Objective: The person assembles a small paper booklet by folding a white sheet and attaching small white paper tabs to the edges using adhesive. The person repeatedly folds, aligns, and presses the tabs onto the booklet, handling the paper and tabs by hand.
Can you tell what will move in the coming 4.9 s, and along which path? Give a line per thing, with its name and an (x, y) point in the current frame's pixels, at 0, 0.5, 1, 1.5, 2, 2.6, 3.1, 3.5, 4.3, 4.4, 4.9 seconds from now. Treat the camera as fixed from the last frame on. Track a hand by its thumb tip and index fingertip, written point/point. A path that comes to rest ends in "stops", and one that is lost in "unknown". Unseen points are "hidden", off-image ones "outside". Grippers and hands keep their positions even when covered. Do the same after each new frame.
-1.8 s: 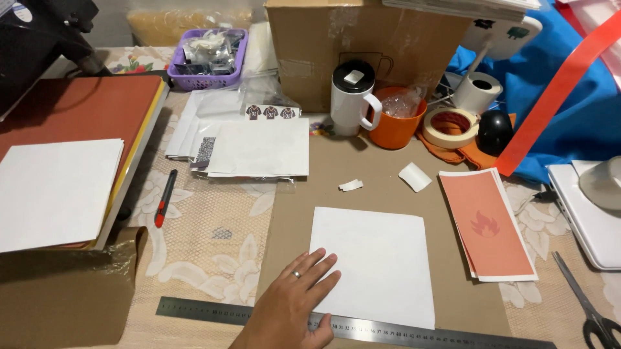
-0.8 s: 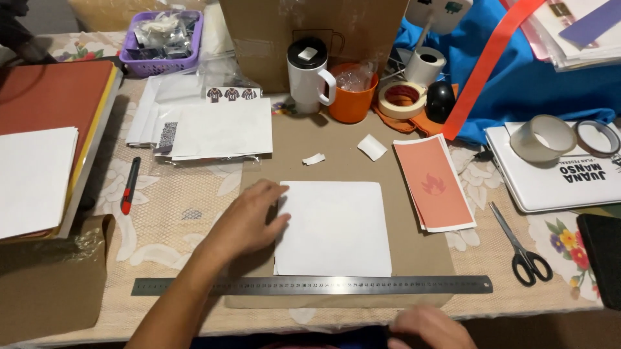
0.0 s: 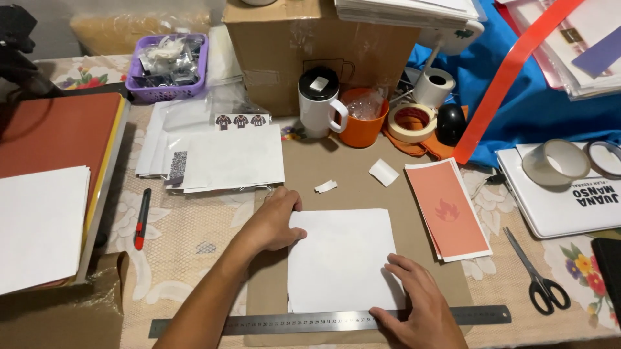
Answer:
stack of white paper sheets: (344, 260) (328, 259) (332, 252) (333, 252) (334, 254) stops
left hand: (302, 234)/(297, 215) (289, 229)/(294, 210) (287, 223)/(296, 199) (295, 222)/(298, 204) (294, 220)/(299, 203) (287, 227)/(292, 207) (289, 231)/(292, 210) (287, 231)/(289, 208) (316, 194)/(323, 194) (316, 194)/(325, 191) (329, 194)/(324, 174)
right hand: (372, 310)/(384, 268) (369, 277)/(387, 234) (361, 213)/(360, 196) (363, 214)/(364, 200) (362, 216)/(365, 202) (363, 215)/(364, 200) (344, 224)/(351, 197) (328, 228)/(330, 207) (331, 223)/(332, 208) (334, 217)/(335, 202) (343, 202)/(342, 187)

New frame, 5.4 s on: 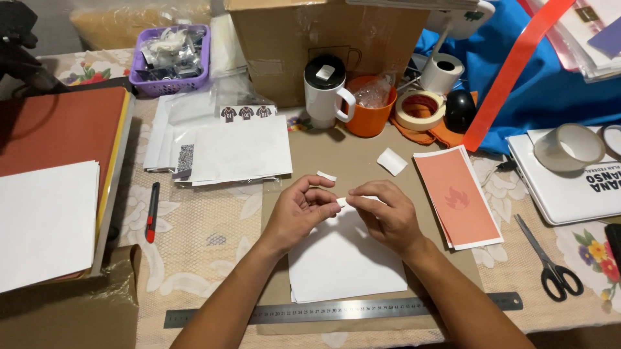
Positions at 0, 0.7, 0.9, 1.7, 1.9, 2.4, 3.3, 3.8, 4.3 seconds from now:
small white adhesive paper tab: (342, 202) (345, 204) (345, 205) (361, 193) (360, 194) (362, 179) (340, 202) (344, 196) (340, 193)
left hand: (336, 208)/(331, 183) (341, 209)/(337, 201) (341, 212)/(343, 207) (420, 89)/(426, 79) (423, 69)/(429, 69) (407, 90)/(408, 84) (335, 200)/(337, 195) (341, 206)/(345, 198) (337, 202)/(342, 193)
right hand: (354, 201)/(345, 201) (348, 210)/(345, 206) (352, 206)/(349, 204) (360, 194)/(360, 199) (362, 192)/(359, 193) (364, 189)/(358, 183) (358, 214)/(356, 197) (353, 234)/(358, 196) (354, 236)/(357, 195)

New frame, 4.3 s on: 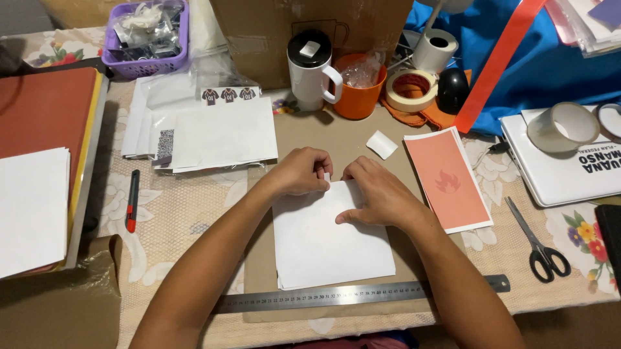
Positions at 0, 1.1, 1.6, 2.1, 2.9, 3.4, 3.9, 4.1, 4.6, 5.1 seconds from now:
left hand: (324, 187)/(329, 178) (314, 193)/(317, 186) (309, 191)/(313, 183) (311, 190)/(315, 182) (315, 190)/(320, 182) (313, 192)/(314, 183) (328, 178)/(330, 170) (328, 181)/(331, 175) stops
right hand: (341, 223)/(343, 180) (348, 190)/(345, 178) (360, 188)/(356, 176) (365, 193)/(359, 176) (344, 196)/(344, 184) (341, 195)/(340, 186) (341, 195)/(340, 188) (341, 194)/(340, 184) stops

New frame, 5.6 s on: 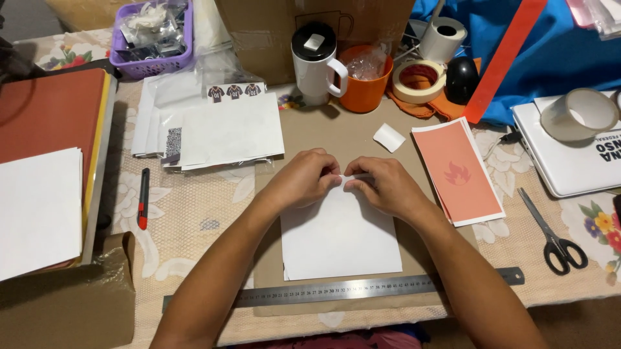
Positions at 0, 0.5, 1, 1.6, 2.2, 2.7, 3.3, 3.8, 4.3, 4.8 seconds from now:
small white adhesive paper tab: (321, 155) (321, 155) (321, 155) (322, 158) (338, 183) (330, 196) (330, 194) (377, 163) (376, 166) (368, 169)
left hand: (337, 177)/(336, 178) (343, 186)/(331, 189) (331, 189)/(318, 182) (319, 166)/(316, 155) (330, 180)/(335, 179) (323, 198)/(330, 200) (329, 199)/(333, 199) (387, 128)/(372, 131) (398, 39)/(405, 42) (368, 155)/(378, 158)
right hand: (347, 184)/(347, 176) (347, 184)/(345, 176) (359, 182)/(358, 169) (361, 181)/(361, 169) (341, 190)/(339, 182) (340, 194)/(333, 196) (337, 199)/(334, 197) (385, 156)/(384, 152) (378, 163)/(383, 166) (373, 166)/(374, 164)

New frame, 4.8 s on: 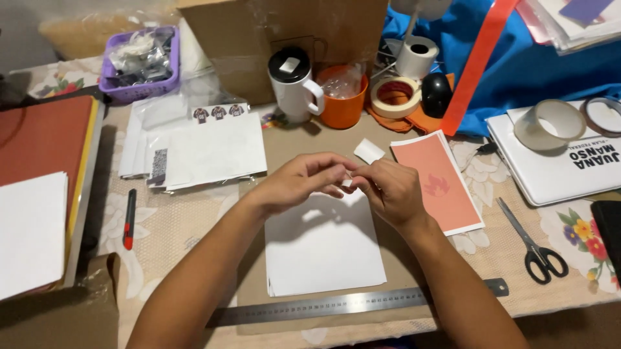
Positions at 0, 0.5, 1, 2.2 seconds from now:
small white adhesive paper tab: (346, 181) (280, 235) (274, 246) (256, 246)
left hand: (344, 168)/(357, 170) (283, 241)/(285, 234) (270, 246)/(274, 240) (267, 245)/(258, 242)
right hand: (351, 178)/(353, 176) (308, 239)/(308, 222) (306, 272)/(300, 240) (302, 253)/(298, 221)

